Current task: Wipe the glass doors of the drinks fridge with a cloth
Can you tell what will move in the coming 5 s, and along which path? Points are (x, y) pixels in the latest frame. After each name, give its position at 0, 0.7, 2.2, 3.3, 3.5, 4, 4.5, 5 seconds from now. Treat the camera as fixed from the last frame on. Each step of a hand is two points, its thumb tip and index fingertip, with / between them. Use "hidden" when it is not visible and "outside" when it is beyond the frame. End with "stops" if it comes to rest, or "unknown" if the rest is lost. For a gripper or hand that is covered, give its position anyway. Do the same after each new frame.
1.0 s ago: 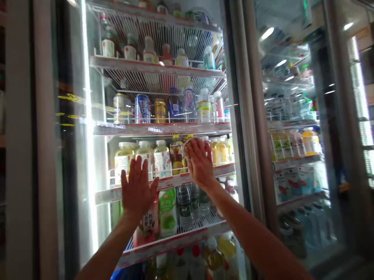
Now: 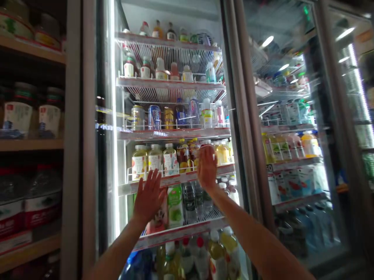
small beige cloth: (205, 156) (139, 166) (223, 169) (200, 183) (183, 218) (160, 204) (111, 240) (167, 220)
left hand: (164, 189)/(160, 172) (104, 220)/(99, 200) (191, 201)/(192, 186) (168, 221)/(169, 204) (158, 227)/(160, 209) (122, 237)/(124, 217) (95, 249)/(91, 226) (132, 237)/(134, 217)
right hand: (201, 165)/(201, 152) (139, 186)/(130, 173) (222, 181)/(219, 169) (199, 205)/(192, 194) (186, 220)/(175, 215) (162, 222)/(151, 213) (117, 246)/(103, 244) (170, 221)/(159, 212)

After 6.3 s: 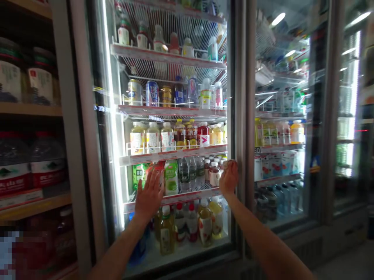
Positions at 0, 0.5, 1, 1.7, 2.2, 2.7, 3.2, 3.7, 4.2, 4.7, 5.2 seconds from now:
small beige cloth: (228, 166) (214, 164) (196, 162) (175, 170) (156, 161) (117, 184) (129, 179) (164, 189) (187, 174) (204, 173) (223, 181)
left hand: (162, 187)/(161, 171) (161, 186)/(162, 170) (153, 182)/(154, 167) (146, 183)/(150, 167) (121, 194)/(127, 177) (91, 203)/(97, 182) (90, 207)/(99, 187) (135, 193)/(144, 176) (157, 195)/(163, 180) (170, 193)/(175, 180) (172, 194)/(178, 180)
right hand: (220, 171)/(224, 160) (208, 170)/(209, 158) (201, 166)/(197, 155) (180, 172)/(172, 162) (156, 178)/(147, 168) (122, 186)/(109, 180) (132, 197)/(118, 193) (165, 190)/(155, 185) (187, 187)/(179, 180) (205, 184)/(199, 174) (223, 181)/(218, 170)

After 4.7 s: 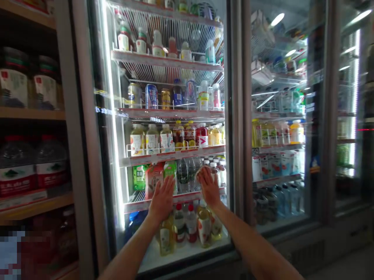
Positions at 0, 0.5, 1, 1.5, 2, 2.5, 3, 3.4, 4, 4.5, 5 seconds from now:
small beige cloth: (203, 174) (222, 182) (228, 166) (201, 163) (209, 153) (194, 152) (165, 160) (131, 174) (109, 169) (182, 142) (226, 149)
left hand: (169, 194)/(174, 181) (171, 195)/(177, 181) (172, 186)/(177, 173) (163, 182)/(166, 168) (147, 181)/(150, 167) (140, 181)/(144, 166) (132, 181)/(137, 166) (104, 189)/(112, 172) (85, 184)/(89, 166) (119, 172)/(124, 156) (150, 167)/(153, 154)
right hand: (204, 185)/(198, 175) (222, 182)/(217, 172) (226, 177)/(225, 165) (207, 167)/(203, 155) (203, 160)/(201, 148) (191, 160)/(186, 149) (168, 167)/(161, 157) (137, 174)/(124, 168) (115, 168)/(101, 163) (176, 152)/(173, 141) (222, 151)/(224, 142)

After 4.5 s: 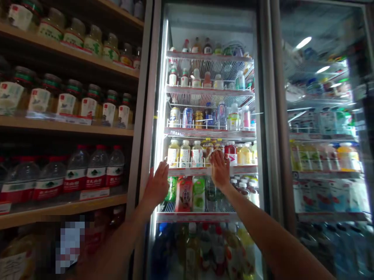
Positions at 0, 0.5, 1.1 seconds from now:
small beige cloth: (216, 158) (260, 169) (248, 183)
left hand: (164, 180)/(168, 166) (188, 179)/(189, 167) (193, 194)/(197, 182)
right hand: (210, 167)/(207, 157) (256, 171)/(258, 161) (247, 188)/(244, 177)

